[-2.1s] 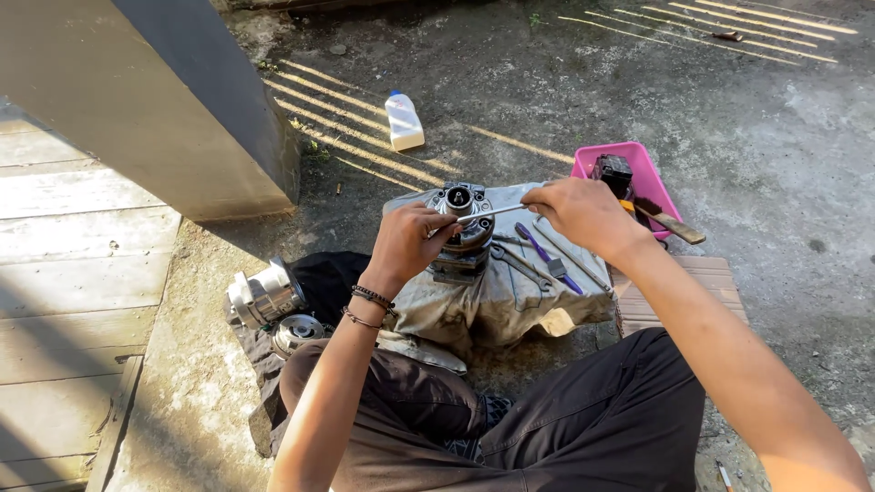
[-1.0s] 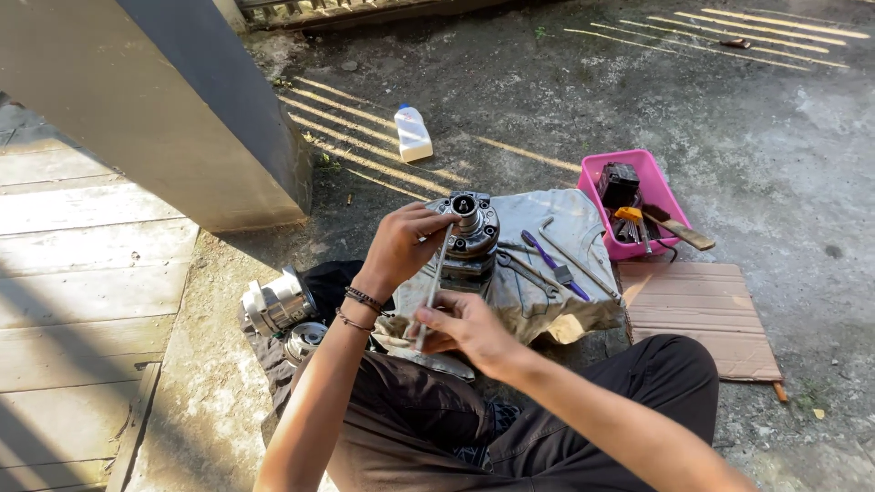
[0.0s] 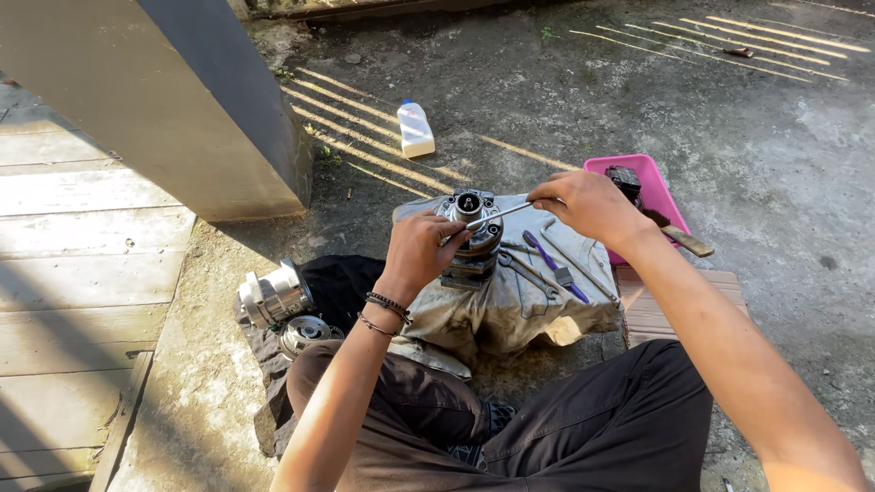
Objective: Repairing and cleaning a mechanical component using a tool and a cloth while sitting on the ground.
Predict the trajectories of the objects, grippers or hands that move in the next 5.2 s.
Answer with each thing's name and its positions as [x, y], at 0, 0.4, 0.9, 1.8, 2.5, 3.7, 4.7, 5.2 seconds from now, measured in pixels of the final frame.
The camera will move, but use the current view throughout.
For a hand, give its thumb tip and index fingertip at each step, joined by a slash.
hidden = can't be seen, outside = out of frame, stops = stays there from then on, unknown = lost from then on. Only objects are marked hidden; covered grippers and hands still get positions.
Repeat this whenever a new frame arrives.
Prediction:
long silver hex key: [506, 212] [493, 196] [512, 222] [434, 280] [514, 229] [491, 199] [503, 269] [429, 280]
right hand: [536, 204]/[535, 204] [516, 178]/[516, 177] [546, 224]/[541, 223] [413, 297]/[407, 304] [549, 233]/[543, 232] [515, 181]/[511, 181] [523, 293]/[519, 289] [400, 313]/[400, 308]

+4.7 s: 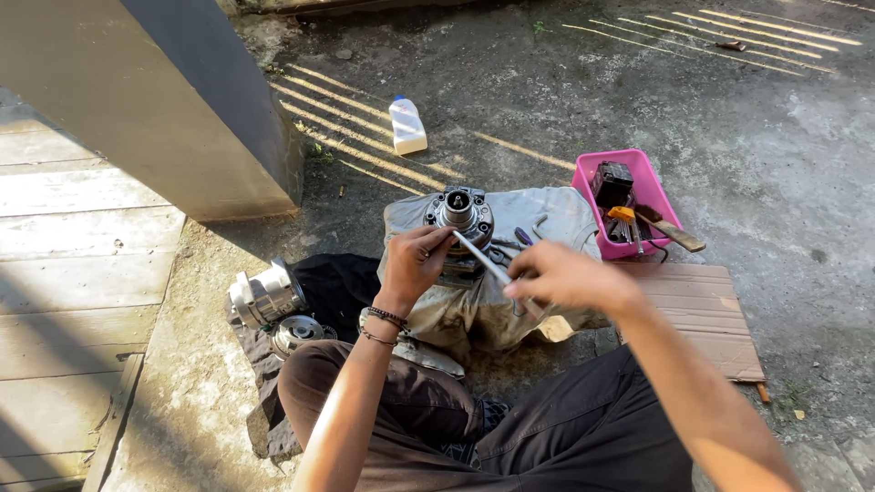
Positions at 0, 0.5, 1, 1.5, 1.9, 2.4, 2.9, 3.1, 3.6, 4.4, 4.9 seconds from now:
long silver hex key: [492, 268] [418, 281] [501, 239] [498, 215] [433, 291] [480, 273] [504, 223] [501, 213] [424, 288] [508, 234] [488, 281]
right hand: [512, 291]/[508, 287] [390, 315]/[390, 309] [538, 248]/[533, 245] [533, 209]/[528, 212] [413, 321]/[410, 330] [504, 306]/[500, 307] [540, 220]/[536, 218] [537, 205]/[537, 206] [406, 316]/[398, 330] [551, 240]/[547, 236] [504, 313]/[505, 327]

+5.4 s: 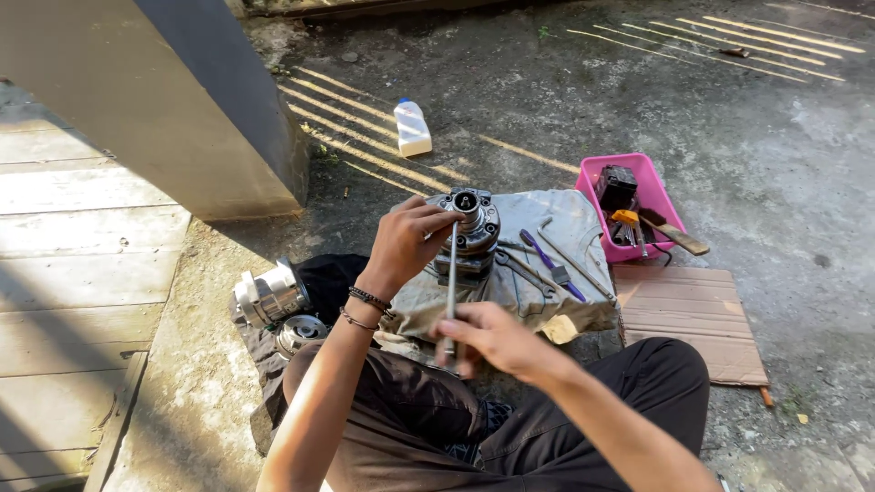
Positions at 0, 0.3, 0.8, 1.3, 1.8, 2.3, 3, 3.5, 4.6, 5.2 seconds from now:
long silver hex key: [451, 287] [516, 247] [516, 222] [426, 283] [515, 247] [515, 219] [463, 288] [516, 231] [436, 283] [518, 240]
right hand: [438, 323]/[432, 334] [554, 264]/[554, 256] [556, 221]/[554, 220] [403, 311]/[397, 328] [557, 262]/[554, 258] [556, 220]/[551, 221] [458, 330]/[448, 345] [562, 238]/[557, 236] [412, 315]/[404, 329] [556, 247]/[551, 248]

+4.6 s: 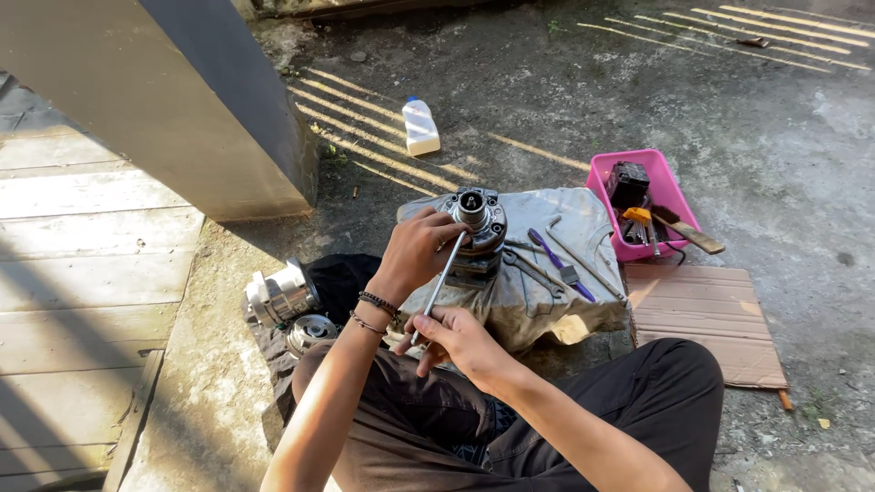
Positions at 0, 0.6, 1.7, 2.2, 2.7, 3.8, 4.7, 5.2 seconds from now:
long silver hex key: [439, 286] [521, 242] [429, 284] [515, 254] [525, 234] [459, 298] [511, 240] [517, 223]
right hand: [414, 319]/[407, 332] [560, 250]/[555, 250] [404, 318]/[396, 326] [558, 278]/[551, 273] [560, 240]/[552, 237] [451, 332]/[444, 345] [552, 252]/[552, 248] [559, 219]/[552, 218]

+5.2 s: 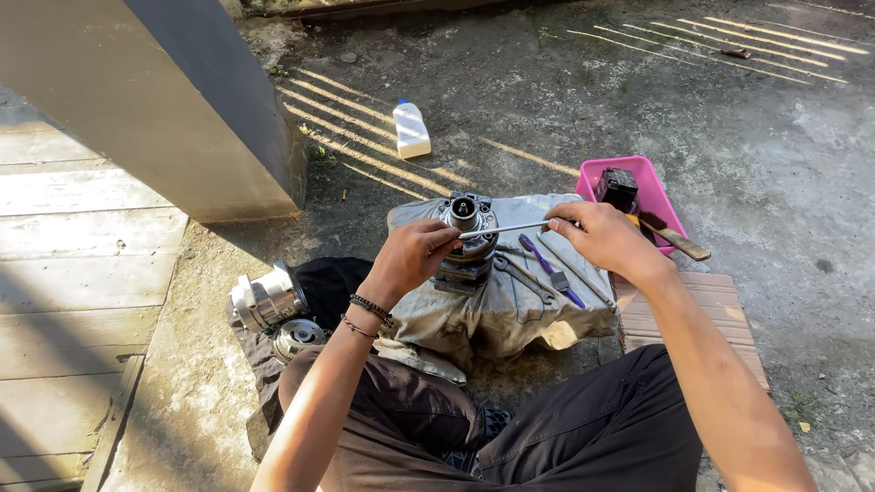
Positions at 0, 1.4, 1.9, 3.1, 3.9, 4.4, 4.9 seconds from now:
long silver hex key: [514, 228] [510, 241] [474, 294] [514, 230] [490, 213] [495, 214] [504, 230]
left hand: [456, 239]/[461, 234] [477, 278]/[475, 200] [481, 270]/[474, 204] [462, 237]/[470, 231] [459, 236]/[464, 233] [460, 235]/[463, 231] [479, 283]/[466, 198]
right hand: [556, 225]/[549, 223] [524, 245]/[545, 250] [466, 325]/[470, 335] [534, 231]/[546, 249] [506, 200]/[511, 203] [513, 204]/[526, 209] [520, 222]/[537, 228]

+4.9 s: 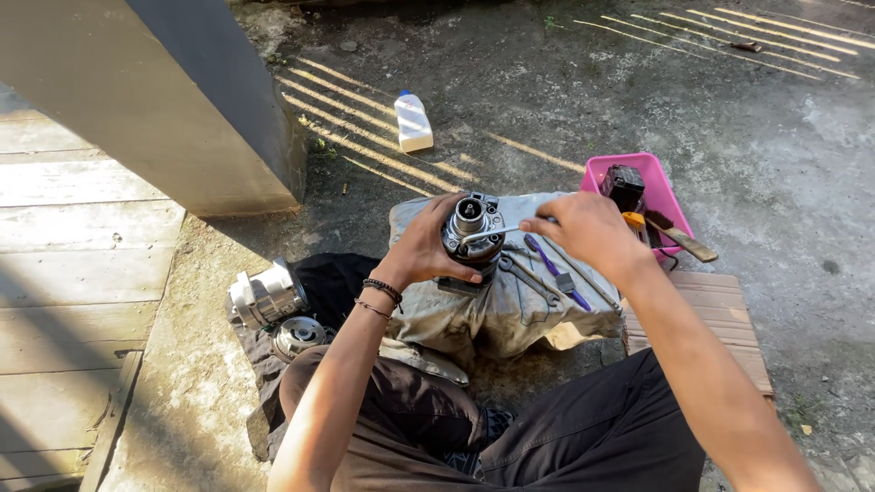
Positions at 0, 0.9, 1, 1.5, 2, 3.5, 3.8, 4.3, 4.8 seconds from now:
long silver hex key: [507, 230] [482, 282] [488, 270] [513, 211] [525, 202] [523, 191] [509, 234] [502, 230] [498, 221]
left hand: [481, 284]/[469, 196] [482, 274]/[451, 179] [479, 272]/[435, 171] [472, 268]/[464, 193] [481, 258]/[469, 185] [462, 264]/[430, 223] [439, 249]/[443, 226] [450, 256]/[457, 235] [461, 239]/[463, 232]
right hand: [524, 223]/[541, 228] [489, 289]/[489, 316] [498, 288]/[489, 318] [475, 237]/[508, 246] [458, 224]/[507, 231] [544, 203]/[565, 232] [528, 239]/[532, 247] [521, 229]/[525, 232] [512, 220]/[520, 220]

